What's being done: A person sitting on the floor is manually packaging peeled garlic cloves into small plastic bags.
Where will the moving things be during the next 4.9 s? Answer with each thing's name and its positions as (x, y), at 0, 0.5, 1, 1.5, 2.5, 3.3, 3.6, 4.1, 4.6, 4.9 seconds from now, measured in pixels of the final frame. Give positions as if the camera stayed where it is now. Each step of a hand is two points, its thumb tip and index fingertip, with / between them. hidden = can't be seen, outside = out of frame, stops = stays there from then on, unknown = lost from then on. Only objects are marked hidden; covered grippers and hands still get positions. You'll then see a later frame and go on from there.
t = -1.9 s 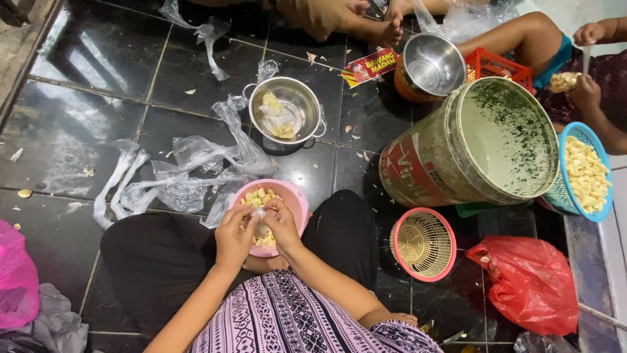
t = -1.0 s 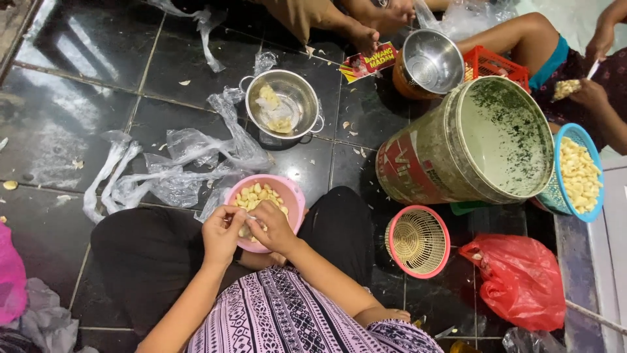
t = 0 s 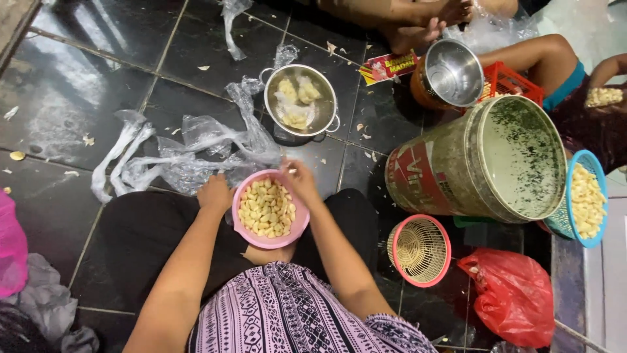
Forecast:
small plastic bag of garlic: (218, 176) (228, 177) (234, 187) (234, 183) (258, 193) (256, 204) (258, 200) (254, 206) (255, 200) (256, 198)
left hand: (225, 188)/(222, 185) (223, 178)/(217, 175) (204, 175)/(193, 169) (165, 162)/(164, 164) (271, 217)/(254, 195) (261, 220)/(255, 218) (249, 210)/(237, 211) (242, 208)/(244, 207) (244, 204)/(246, 200) (267, 217)/(266, 208)
right hand: (281, 173)/(281, 163) (253, 209)/(257, 187) (269, 208)/(269, 198) (293, 195)/(292, 191) (265, 214)/(272, 211) (268, 209)/(269, 201) (264, 209)/(270, 207) (258, 219)/(260, 203) (261, 215)/(258, 208) (263, 214)/(271, 209)

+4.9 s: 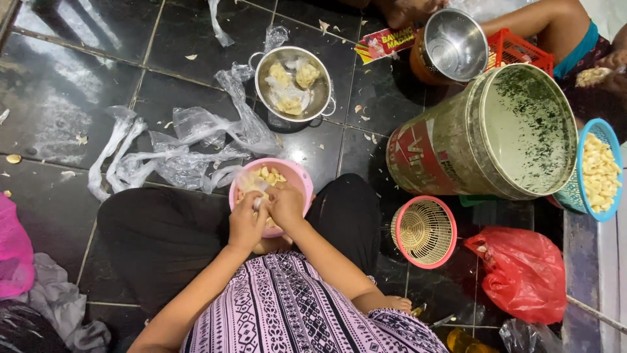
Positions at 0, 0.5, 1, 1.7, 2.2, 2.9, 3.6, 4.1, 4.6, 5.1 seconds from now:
left hand: (263, 207)/(262, 198) (258, 206)/(264, 200) (255, 204)/(258, 203) (253, 205)/(250, 203) (256, 210)/(255, 209) (248, 204)/(249, 200) (254, 205)/(251, 202) stops
right hand: (260, 204)/(268, 199) (269, 204)/(268, 197) (272, 193)/(268, 188) (263, 211)/(265, 204) (269, 201)/(270, 187) (267, 218)/(266, 202) (265, 225)/(262, 213) (267, 200)/(263, 190) (258, 203)/(257, 186) (278, 212)/(281, 194)

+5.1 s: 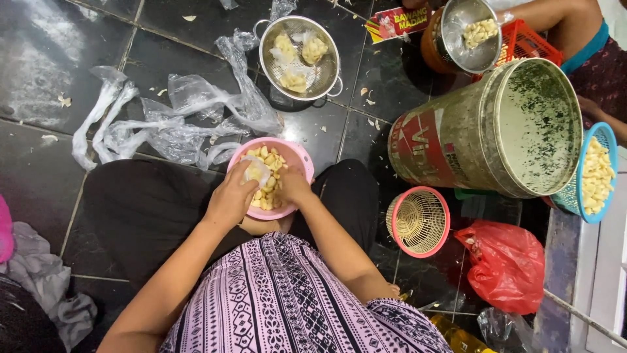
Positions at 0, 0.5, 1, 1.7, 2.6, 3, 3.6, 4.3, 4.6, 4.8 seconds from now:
right hand: (276, 193)/(280, 174) (264, 207)/(265, 191) (284, 178)/(284, 166) (265, 181)/(259, 174) (274, 200)/(277, 179) (256, 209)/(268, 187) (286, 178)/(281, 166) (274, 177)/(258, 160) (267, 173)/(261, 158) (272, 173)/(262, 163)

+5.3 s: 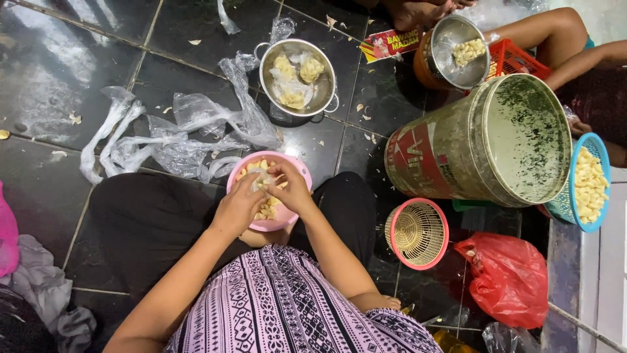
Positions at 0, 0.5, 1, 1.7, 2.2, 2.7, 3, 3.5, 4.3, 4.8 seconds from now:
small plastic bag of garlic: (262, 183) (267, 182) (272, 180) (280, 206) (255, 220) (266, 188) (240, 177) (263, 178) (277, 201) (257, 202)
left hand: (263, 200)/(262, 198) (266, 193)/(266, 185) (266, 209)/(274, 209) (269, 236)/(265, 228) (249, 230)/(245, 213) (238, 185)/(260, 198) (238, 184)/(244, 190) (255, 192)/(252, 186) (259, 214)/(269, 212) (246, 201)/(249, 195)
right hand: (265, 187)/(268, 171) (274, 179)/(276, 173) (314, 162)/(322, 145) (320, 171)/(322, 173) (266, 223)/(262, 212) (250, 217)/(249, 208) (270, 210)/(265, 200) (266, 189)/(266, 189) (269, 198)/(266, 186) (252, 206)/(253, 191)

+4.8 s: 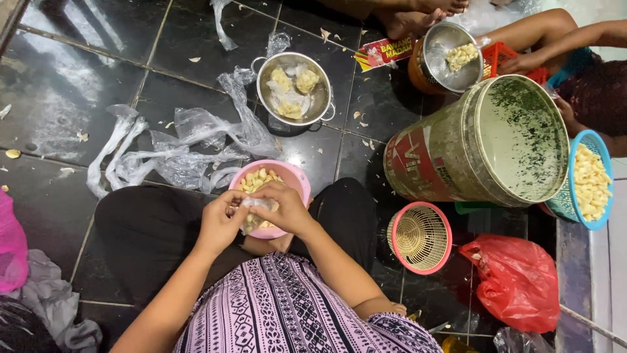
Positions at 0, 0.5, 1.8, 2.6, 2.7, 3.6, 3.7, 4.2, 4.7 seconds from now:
small plastic bag of garlic: (257, 210) (262, 197) (253, 214) (286, 148) (298, 125) (313, 103) stops
empty clear plastic bag: (221, 178) (221, 178) (221, 178) (221, 178) (221, 178) (227, 179) (229, 174) (251, 195) (242, 189)
left hand: (246, 209)/(249, 203) (252, 198)/(254, 192) (255, 202)/(253, 202) (218, 184)/(212, 176) (217, 184)/(215, 175) (226, 185)/(228, 182) (220, 180)/(222, 176) (235, 194)/(230, 185) (197, 184)/(193, 181)
right hand: (252, 213)/(252, 198) (260, 197)/(258, 191) (260, 200)/(247, 197) (295, 146)/(295, 143) (310, 121)/(310, 118) (328, 100)/(325, 103) (321, 109)/(320, 110) (255, 194)/(260, 182) (299, 184)/(300, 186)

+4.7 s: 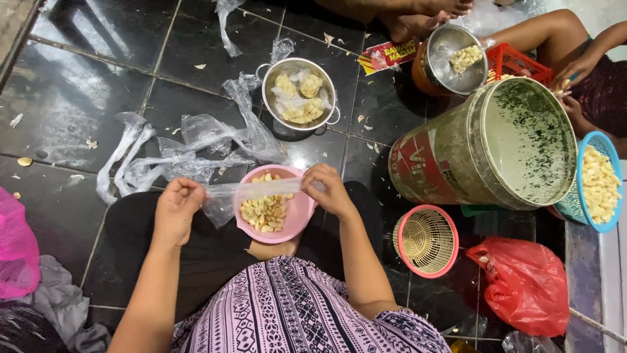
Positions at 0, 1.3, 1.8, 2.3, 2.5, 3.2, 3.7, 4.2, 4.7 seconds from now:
empty clear plastic bag: (245, 194) (254, 195) (255, 200) (240, 191) (236, 180) (240, 203) (256, 195) (255, 198) (256, 202)
left hand: (201, 189)/(197, 186) (254, 202)/(248, 198) (247, 199)/(240, 185) (207, 182)/(205, 176) (200, 178)/(152, 169) (254, 216)/(251, 209) (239, 199)/(242, 200) (239, 202)/(240, 196) (246, 206)/(244, 201)
right hand: (302, 188)/(303, 190) (272, 188)/(270, 189) (268, 198)/(265, 199) (275, 202)/(276, 209) (277, 189)/(277, 198) (262, 203)/(262, 198) (257, 213)/(260, 192) (257, 211)/(260, 196) (263, 210)/(261, 195)

